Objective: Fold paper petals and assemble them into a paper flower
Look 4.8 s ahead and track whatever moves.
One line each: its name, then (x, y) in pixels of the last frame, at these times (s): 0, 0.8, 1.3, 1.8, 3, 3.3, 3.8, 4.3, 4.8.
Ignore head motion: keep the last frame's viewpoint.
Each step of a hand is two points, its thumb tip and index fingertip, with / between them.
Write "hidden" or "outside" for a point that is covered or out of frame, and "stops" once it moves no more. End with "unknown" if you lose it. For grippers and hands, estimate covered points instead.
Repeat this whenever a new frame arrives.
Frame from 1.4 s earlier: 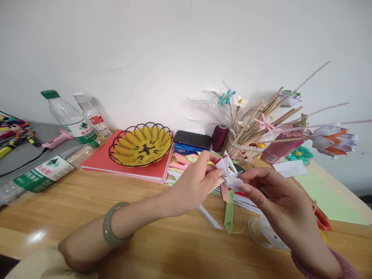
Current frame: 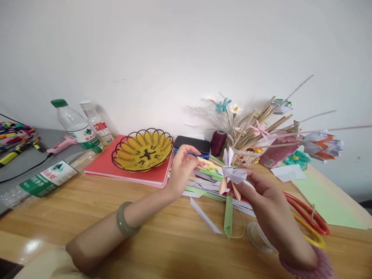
white, peach and red paper flower: (231, 174) (223, 182) (226, 187) (223, 199) (226, 203) (224, 196) (230, 180) (231, 185) (226, 191)
left hand: (204, 161)/(201, 156) (227, 187)/(223, 180) (230, 204)/(228, 181) (228, 205)/(219, 189) (228, 204)/(220, 195) (228, 202)/(224, 186) (233, 192)/(223, 161) (227, 189)/(225, 160) (234, 192)/(225, 185)
right hand: (233, 178)/(230, 175) (233, 191)/(226, 188) (229, 194)/(223, 193) (226, 200)/(228, 211) (225, 201)/(225, 209) (230, 196)/(228, 202) (234, 193)/(226, 184) (246, 179)/(242, 172) (236, 186)/(233, 179)

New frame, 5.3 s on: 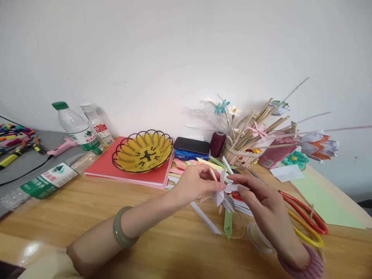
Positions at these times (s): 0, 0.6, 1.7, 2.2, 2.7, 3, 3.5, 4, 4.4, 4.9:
white, peach and red paper flower: (224, 191) (224, 189) (229, 191) (229, 195) (228, 192) (227, 188) (232, 192) (233, 194) stops
left hand: (235, 188)/(218, 186) (230, 190)/(225, 181) (229, 193)/(228, 195) (233, 196)/(231, 194) (230, 193)/(227, 190) (233, 191)/(225, 185) (230, 194)/(229, 194) (229, 196)/(229, 200) (228, 195)/(229, 200) (229, 195)/(227, 193)
right hand: (239, 186)/(228, 181) (234, 190)/(226, 172) (239, 196)/(235, 190) unknown

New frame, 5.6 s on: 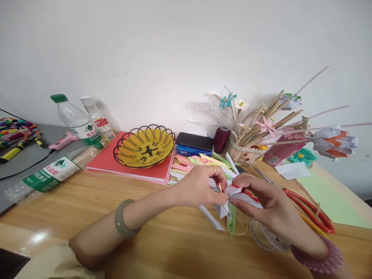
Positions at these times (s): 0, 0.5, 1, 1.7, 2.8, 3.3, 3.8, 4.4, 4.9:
white, peach and red paper flower: (227, 198) (225, 201) (225, 203) (224, 207) (227, 201) (227, 195) (230, 180) (233, 177) (233, 175)
left hand: (224, 199)/(223, 192) (225, 198)/(226, 190) (225, 199)/(221, 191) (226, 204)/(228, 197) (221, 196)/(220, 193) (225, 179)/(230, 175) (229, 181)/(220, 178) (227, 176)/(218, 177) (225, 174)/(215, 176)
right hand: (232, 197)/(232, 192) (230, 197)/(230, 196) (229, 200)/(226, 199) (228, 203)/(233, 205) (228, 194)/(233, 199) (242, 194)/(237, 199) (246, 188)/(241, 182) (237, 184)/(236, 194) (242, 185)/(242, 191)

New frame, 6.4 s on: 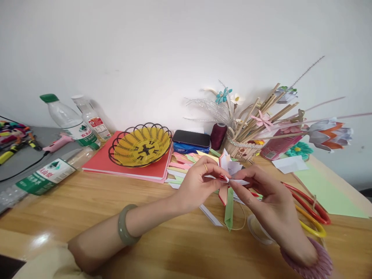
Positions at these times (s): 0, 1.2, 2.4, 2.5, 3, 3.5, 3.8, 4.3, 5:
white, peach and red paper flower: (229, 177) (228, 179) (218, 178) (220, 178) (229, 174) (224, 176) (222, 177) (225, 181) (224, 176)
left hand: (231, 180)/(231, 178) (233, 182)/(223, 180) (218, 172)/(218, 168) (218, 168)/(217, 167) (224, 188)/(226, 152) (225, 184)/(229, 165) (224, 197)/(224, 157) (225, 182)/(222, 176) (226, 175)/(225, 168)
right hand: (232, 182)/(234, 182) (234, 182)/(232, 192) (228, 193)/(225, 172) (230, 188)/(229, 173) (239, 179)/(244, 169) (231, 193)/(231, 179) (234, 194)/(229, 177) (243, 186)/(230, 178) (235, 189)/(234, 170)

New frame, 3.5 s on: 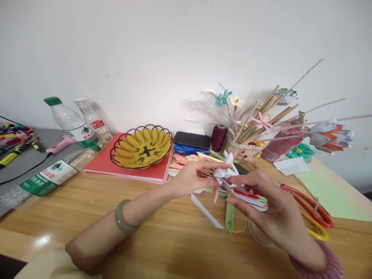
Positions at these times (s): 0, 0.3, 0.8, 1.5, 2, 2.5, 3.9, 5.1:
white, peach and red paper flower: (224, 178) (222, 179) (225, 183) (224, 178) (227, 178) (227, 180) (228, 190) (229, 184)
left hand: (225, 186)/(229, 167) (224, 199)/(224, 159) (225, 184)/(222, 178) (226, 177)/(225, 170) (223, 176)/(227, 175) (218, 177)/(222, 183) (230, 180)/(233, 178) (221, 182)/(224, 185)
right hand: (231, 196)/(231, 182) (234, 196)/(228, 179) (243, 188)/(230, 180) (235, 191)/(234, 172) (239, 189)/(234, 180) (238, 189)/(238, 191) (241, 188)/(239, 181) (234, 189)/(229, 178)

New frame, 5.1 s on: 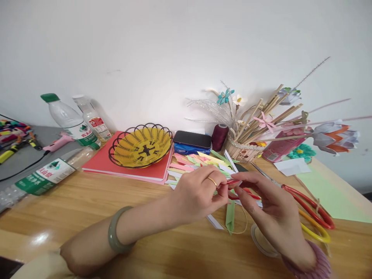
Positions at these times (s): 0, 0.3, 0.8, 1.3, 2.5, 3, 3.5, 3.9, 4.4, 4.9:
white, peach and red paper flower: (231, 185) (233, 185) (235, 193) (233, 191) (221, 180) (216, 222) (221, 235) (234, 201) (235, 204) (229, 203)
left hand: (223, 182)/(226, 186) (223, 183)/(228, 187) (226, 188)/(230, 193) (230, 185)/(230, 184) (210, 154)/(221, 152) (228, 212)/(231, 208) (227, 222)/(227, 224) (235, 190)/(234, 190) (239, 197)/(231, 189) (231, 197)/(230, 194)
right hand: (236, 190)/(231, 179) (240, 187)/(233, 176) (240, 189)/(230, 180) (239, 188)/(227, 183) (253, 192)/(236, 185) (255, 223)/(231, 208) unknown

